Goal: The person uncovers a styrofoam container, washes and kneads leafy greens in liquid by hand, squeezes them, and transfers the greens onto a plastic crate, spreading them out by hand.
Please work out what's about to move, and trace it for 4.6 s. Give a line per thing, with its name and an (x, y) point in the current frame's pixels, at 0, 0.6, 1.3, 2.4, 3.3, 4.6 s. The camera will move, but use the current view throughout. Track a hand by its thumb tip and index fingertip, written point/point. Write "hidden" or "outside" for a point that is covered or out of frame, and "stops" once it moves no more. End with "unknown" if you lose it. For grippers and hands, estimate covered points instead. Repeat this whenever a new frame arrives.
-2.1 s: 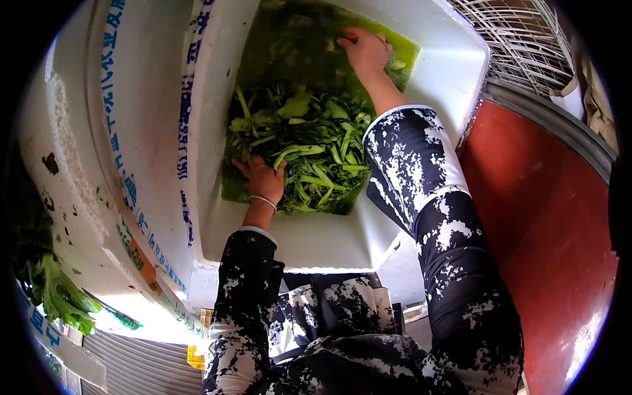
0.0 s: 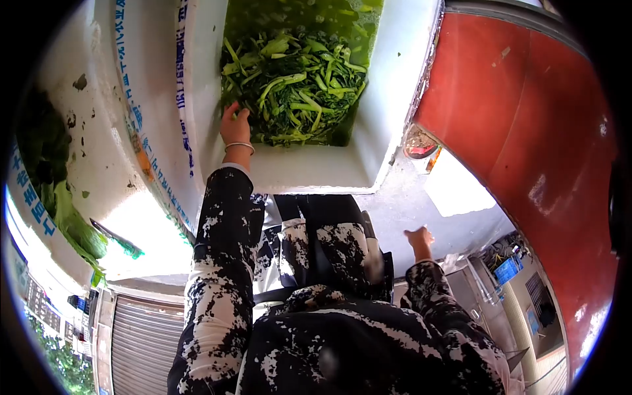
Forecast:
bunch of wet leafy greens: (296, 89) (294, 89) (303, 93) (290, 76) (297, 76) (300, 86)
left hand: (247, 108)/(237, 104) (249, 105)/(235, 118) (275, 99)/(285, 111) (237, 101)/(253, 102) (240, 93)/(262, 84) (238, 113)/(253, 107)
right hand: (404, 222)/(417, 215) (349, 114)/(364, 115) (332, 91)/(344, 100) (349, 25)/(350, 27) (247, 93)/(262, 71) (242, 96)/(246, 81)

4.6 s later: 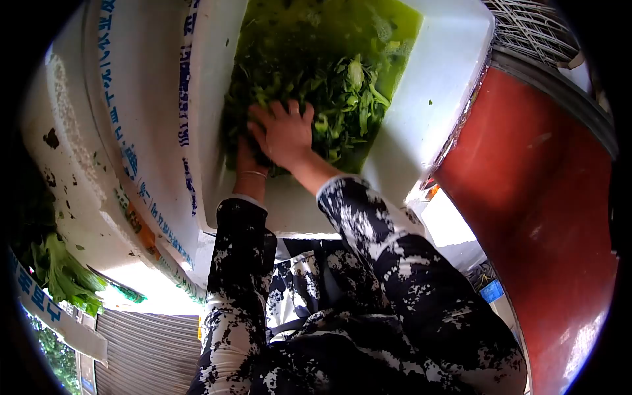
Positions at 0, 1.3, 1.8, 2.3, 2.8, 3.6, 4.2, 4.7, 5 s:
bunch of wet leafy greens: (311, 109) (295, 105) (289, 103) (286, 101) (289, 104) (280, 93) (291, 108) (296, 111) (295, 112)
left hand: (240, 131)/(255, 124) (257, 133)/(272, 135) (256, 129)/(267, 130) (250, 126)/(272, 119) (250, 131)/(268, 136) (241, 112)/(252, 110) (265, 120)/(244, 115) (270, 126)/(259, 108) (275, 126)/(252, 110)
right hand: (253, 123)/(256, 104) (274, 83)/(286, 68) (320, 14)/(325, 16) (269, 144)/(269, 123) (308, 41)/(313, 35) (262, 133)/(271, 106) outside (271, 160)/(280, 120) (274, 95)/(280, 73)

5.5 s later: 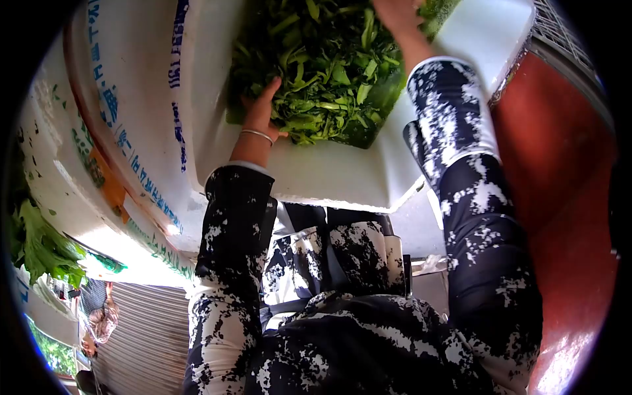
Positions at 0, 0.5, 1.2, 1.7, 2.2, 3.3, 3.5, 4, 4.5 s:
bunch of wet leafy greens: (316, 74) (313, 65) (311, 67) (317, 81) (326, 86) (334, 68) (327, 45) (318, 53) (319, 72)
left hand: (274, 78)/(256, 93) (246, 77)/(282, 72) (254, 80)/(246, 90) (293, 102)/(267, 68) (294, 76)/(278, 64) (285, 85)/(313, 86) (253, 61)/(294, 55) (267, 52)/(298, 64) (240, 48)/(264, 51)
right hand: outside (282, 114)/(299, 82) outside (290, 86)/(301, 65) (298, 55)/(310, 42) (379, 73)/(361, 68) (323, 58)/(338, 46) outside outside

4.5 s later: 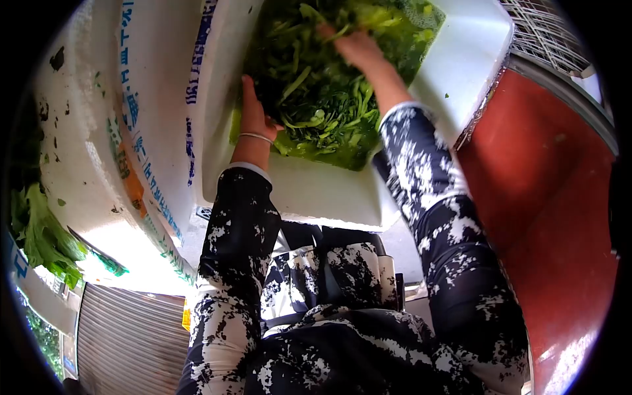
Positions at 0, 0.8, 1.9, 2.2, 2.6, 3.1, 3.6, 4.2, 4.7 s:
bunch of wet leafy greens: (316, 99) (311, 94) (325, 100) (320, 108) (318, 107) (319, 112) (327, 122) (320, 131) (309, 121)
left hand: (247, 73)/(267, 77) (283, 105)/(259, 96) (329, 76)/(308, 67) (302, 88)/(309, 86) (271, 84)/(288, 86) (267, 88)/(279, 97) (297, 90)/(303, 77) (322, 136)/(320, 103) (255, 114)/(289, 97)
right hand: (323, 27)/(353, 24) (311, 48)/(322, 32) (338, 94)/(340, 81) (295, 122)/(320, 89) (270, 118)/(284, 95) (275, 107)/(282, 101) (369, 105)/(363, 107) (352, 106)/(337, 107) (283, 125)/(300, 106)

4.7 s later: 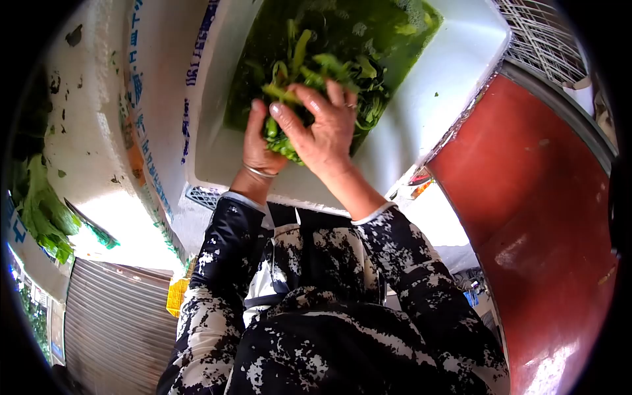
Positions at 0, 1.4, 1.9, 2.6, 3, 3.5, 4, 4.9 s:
bunch of wet leafy greens: (301, 109) (310, 112) (308, 114) (314, 137) (313, 154) (312, 168) (315, 159) (322, 145)
left hand: (251, 99)/(284, 85) (294, 96)/(299, 102) (292, 98)/(298, 102) (282, 115)/(292, 115) (298, 116)/(322, 113) (301, 135)/(327, 139) (313, 125)/(331, 125) (297, 98)/(330, 94)
right hand: (277, 110)/(294, 94) (301, 96)/(313, 89) (301, 96)/(313, 91) (364, 75)/(325, 82) (294, 164)/(302, 112) (307, 162)/(321, 144) (313, 154)/(323, 125) (335, 222)/(360, 99)

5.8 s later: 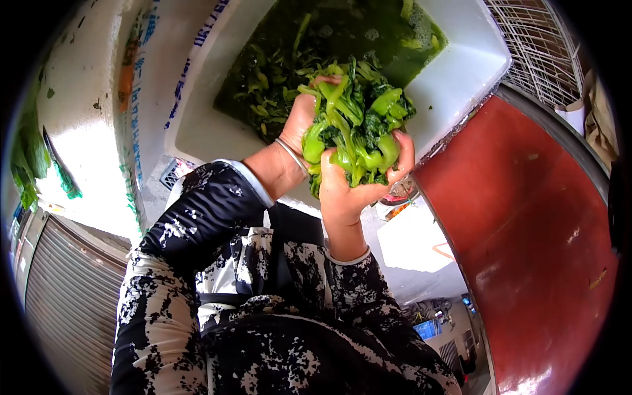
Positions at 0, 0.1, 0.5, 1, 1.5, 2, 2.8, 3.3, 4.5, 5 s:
bunch of wet leafy greens: (354, 128) (352, 128) (335, 125) (318, 127) (265, 211) (217, 181) (233, 173) (234, 177) (236, 181) (229, 181)
left hand: (335, 79)/(350, 85) (335, 84)/(350, 90) (308, 88)/(320, 87) (282, 87)/(302, 95) (225, 152)/(243, 151) (201, 184)/(209, 175) (232, 185)/(239, 184) (230, 200)/(226, 197) (244, 192)/(232, 202) (222, 189)/(220, 192)
right hand: (336, 145)/(396, 131) (337, 147)/(394, 132) (320, 148)/(373, 127) (303, 153)/(358, 117) (247, 229)/(290, 191) (217, 176)/(212, 163) (233, 161)/(243, 147) (247, 171)/(250, 159) (234, 177)/(220, 166) (199, 186)/(193, 180)

